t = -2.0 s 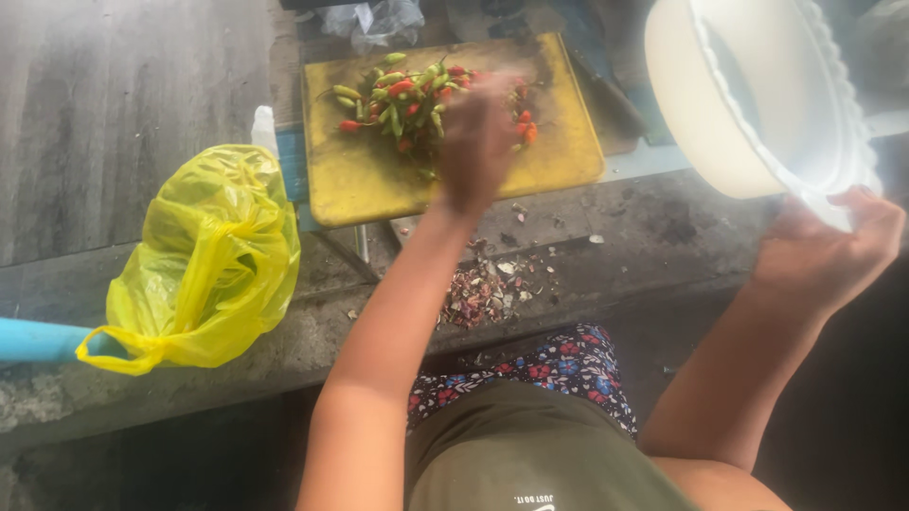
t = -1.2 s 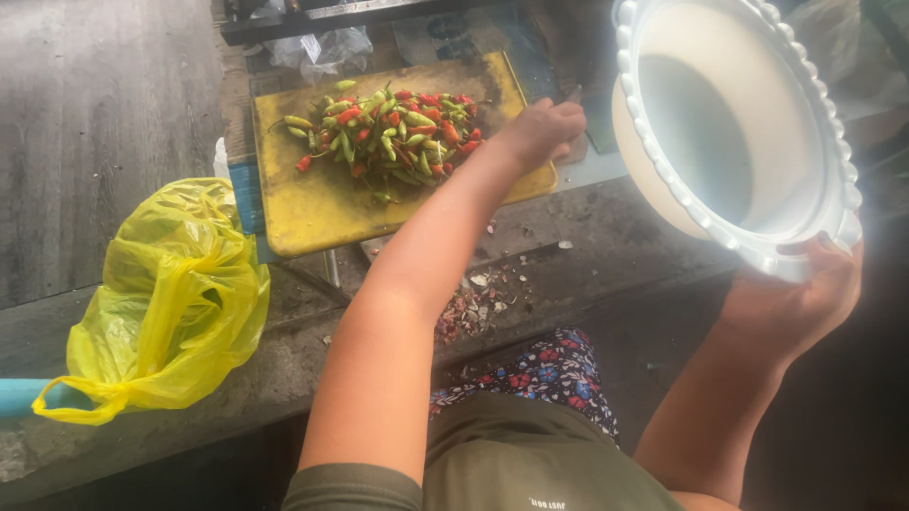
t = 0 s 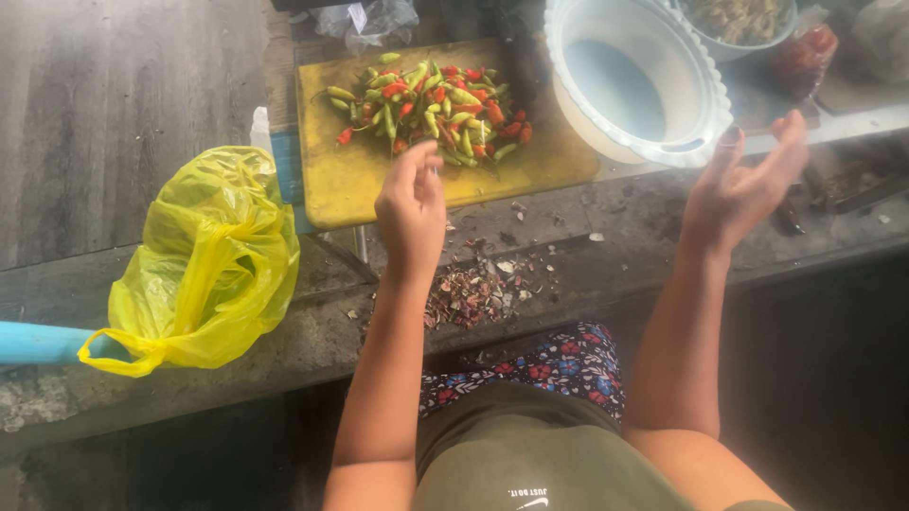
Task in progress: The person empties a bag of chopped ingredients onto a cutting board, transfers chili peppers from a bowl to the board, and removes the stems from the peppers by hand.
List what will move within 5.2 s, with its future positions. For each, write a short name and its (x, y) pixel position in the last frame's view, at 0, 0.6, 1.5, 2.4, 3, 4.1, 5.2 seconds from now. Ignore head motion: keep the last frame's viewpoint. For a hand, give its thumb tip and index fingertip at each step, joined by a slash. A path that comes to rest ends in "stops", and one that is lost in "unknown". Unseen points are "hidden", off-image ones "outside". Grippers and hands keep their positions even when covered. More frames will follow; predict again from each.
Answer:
white scalloped plastic bowl: (636, 74) (591, 79) (589, 93) stops
small dark red chili: hidden hidden (461, 137) (580, 141) (608, 128) stops
short green chili: hidden hidden hidden hidden (416, 166) (483, 236) (536, 58)
left hand: (431, 172)/(432, 141) (418, 201)/(413, 170) (419, 199)/(410, 171) (485, 241)/(494, 244) (448, 250)/(448, 232) (475, 241)/(480, 239) (457, 237)/(450, 210)
right hand: (732, 128)/(782, 107) (672, 140)/(708, 102) (446, 136)/(445, 125) (587, 137)/(573, 120) (423, 172)/(416, 160) (501, 225)/(494, 217) (502, 147)/(493, 132)

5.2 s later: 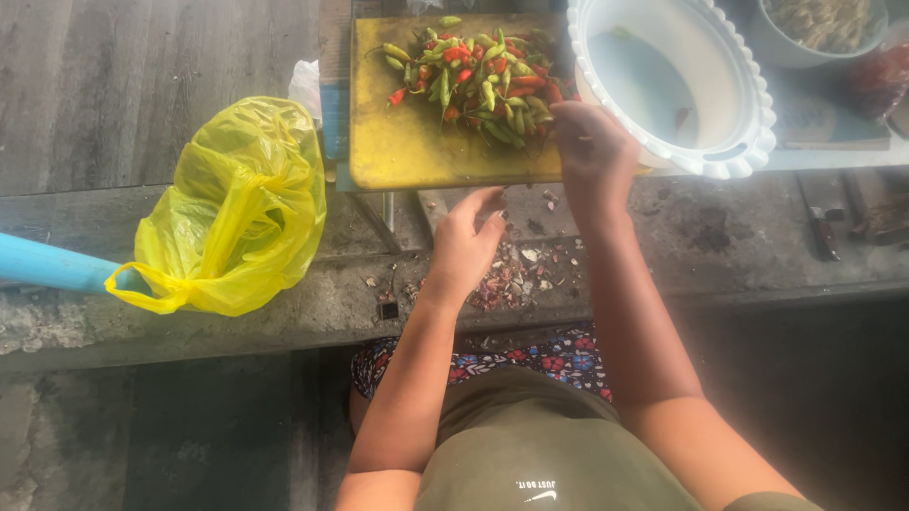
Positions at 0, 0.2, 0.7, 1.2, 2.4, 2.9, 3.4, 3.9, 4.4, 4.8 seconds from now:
small dark chili: hidden hidden (536, 123) (530, 208) hidden hidden hidden hidden hidden hidden
green chili: hidden hidden hidden hidden (534, 125) (556, 186) (544, 207) (549, 221) (685, 93) (685, 93)
left hand: (501, 215)/(497, 187) (496, 217)/(495, 191) (494, 199)/(496, 174) (515, 210)/(520, 213) (508, 202)/(511, 174) (523, 206)/(530, 202) (511, 209)/(514, 211) (492, 202)/(495, 197) (486, 220)/(492, 199) (494, 222)/(499, 208)
right hand: (562, 127)/(556, 110) (562, 154)/(548, 144) (540, 133)/(533, 115) (537, 205)/(539, 195) (543, 141)/(545, 121) (545, 202)/(546, 185) (531, 215)/(528, 202) (543, 220)/(540, 219) (691, 62)/(690, 52) (569, 139)/(561, 122)

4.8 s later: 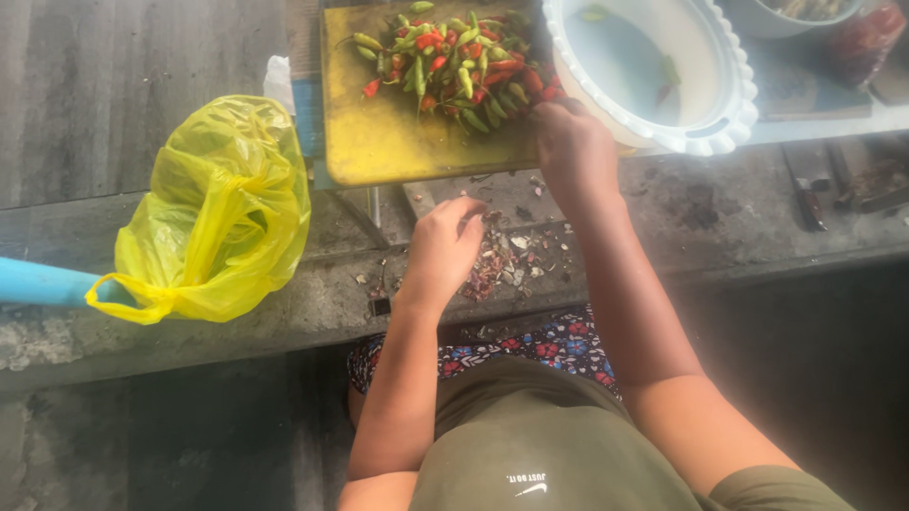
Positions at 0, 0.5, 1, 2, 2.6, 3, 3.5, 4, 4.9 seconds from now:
pale green chili: (543, 116) (517, 185) (510, 216) (619, 39) stops
green chili: hidden hidden hidden (499, 125) (495, 206) (627, 89) (640, 83) stops
green chili: hidden hidden hidden hidden hidden hidden (489, 121) (485, 179) (502, 212)
left hand: (475, 218)/(479, 203) (499, 205)/(496, 180) (492, 215)/(499, 214) (473, 206)/(468, 174) (473, 204)/(479, 204) (488, 214)/(494, 206) (478, 210)/(471, 177) (490, 212)/(491, 184) (491, 215)/(494, 216)
right hand: (546, 129)/(537, 112) (521, 185)/(520, 172) (516, 210)/(511, 213) (498, 125)/(495, 115) (495, 216)/(493, 202) (606, 81)/(614, 63) (495, 123)/(491, 112) (497, 185)/(491, 169) (507, 203)/(506, 209)

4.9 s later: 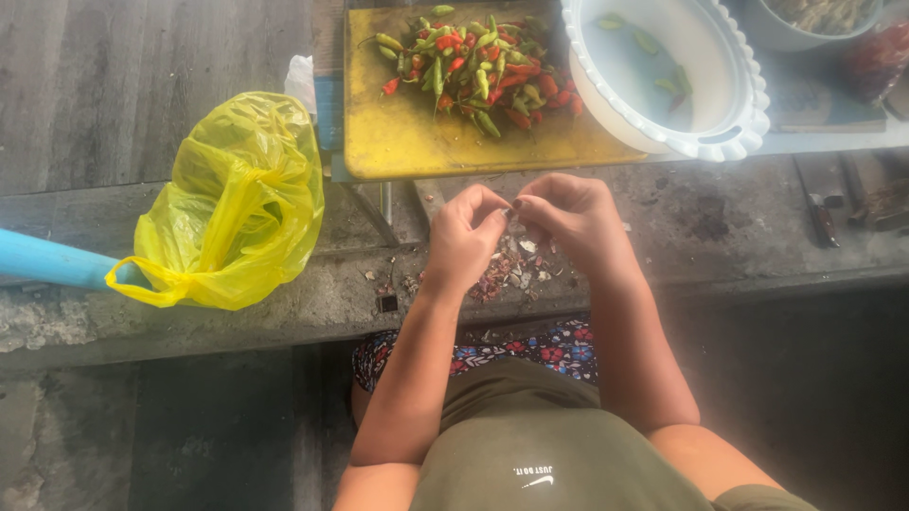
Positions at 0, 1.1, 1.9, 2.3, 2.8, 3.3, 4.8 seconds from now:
green chili: (517, 209) (674, 69) stops
plump red chili: hidden (527, 131) (517, 207) (514, 211) (541, 188) (694, 105) (694, 105)
small red chili: hidden hidden hidden hidden hidden (553, 101) (507, 201)
left hand: (505, 213)/(508, 214) (491, 211)/(486, 181) (506, 207)/(509, 204) (499, 208)/(504, 208) (492, 211)/(491, 213) (487, 212)/(483, 184) (497, 197)/(500, 194)
right hand: (522, 200)/(521, 207) (537, 141)/(533, 103) (515, 203)/(516, 187) (518, 216)/(517, 201) (553, 186)/(546, 181) (565, 104)/(558, 89) (517, 200)/(516, 189)

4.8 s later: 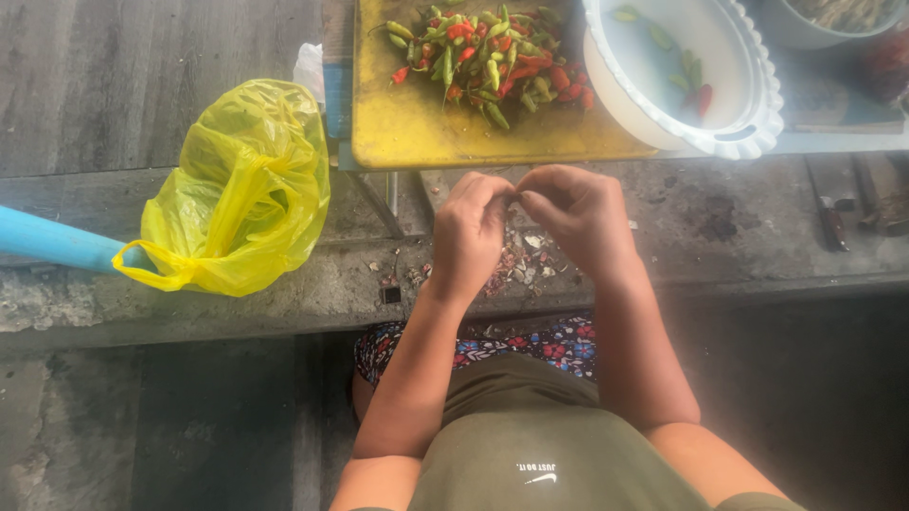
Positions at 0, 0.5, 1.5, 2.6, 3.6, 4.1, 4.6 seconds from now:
small red chili: (516, 194) (516, 177) (506, 151) (514, 136) (499, 104) (502, 96) (509, 103)
left hand: (506, 190)/(509, 188) (507, 178)/(508, 172) (495, 152)/(494, 147) (500, 135)/(500, 128) (493, 102)/(490, 98) (485, 100)/(489, 97) (496, 116)/(504, 110)
right hand: (526, 194)/(525, 183) (527, 180)/(526, 167) (514, 153)/(512, 142) (526, 133)/(517, 134) (511, 102)/(507, 99) (510, 103)/(504, 87) (512, 115)/(511, 89)

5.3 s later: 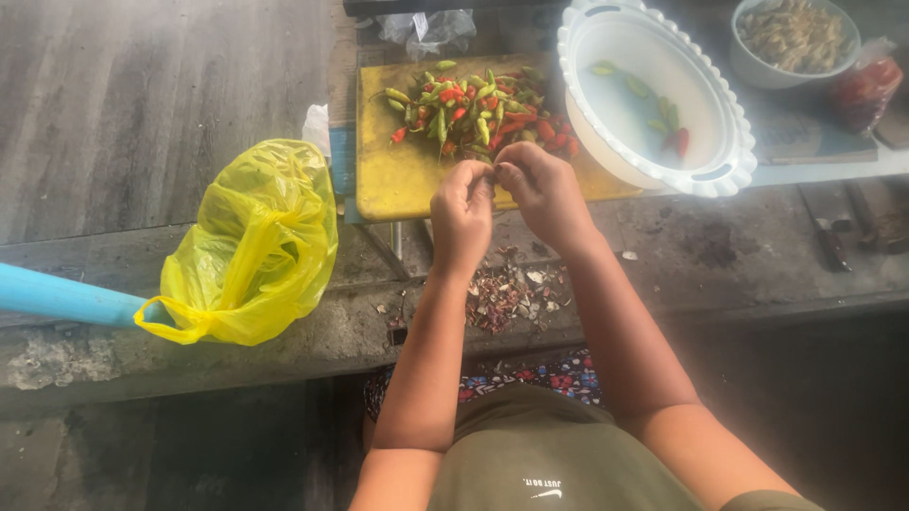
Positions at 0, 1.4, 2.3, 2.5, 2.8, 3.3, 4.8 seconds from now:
small red chili: (494, 168) (665, 133) stops
green chili: hidden (485, 159) (497, 182) (502, 186) (567, 123) hidden hidden
slim green chili: hidden hidden hidden hidden hidden (502, 91) (536, 174)
left hand: (487, 177)/(491, 172) (459, 188)/(460, 179) (481, 176)/(487, 179) (480, 180)/(485, 186) (471, 177)/(470, 183) (480, 187)/(478, 168) (495, 199)/(498, 197)
right hand: (503, 168)/(502, 162) (489, 162)/(489, 154) (504, 183)/(502, 171) (510, 184)/(502, 178) (575, 118)/(572, 109) (511, 119)/(502, 96) (545, 168)/(539, 162)

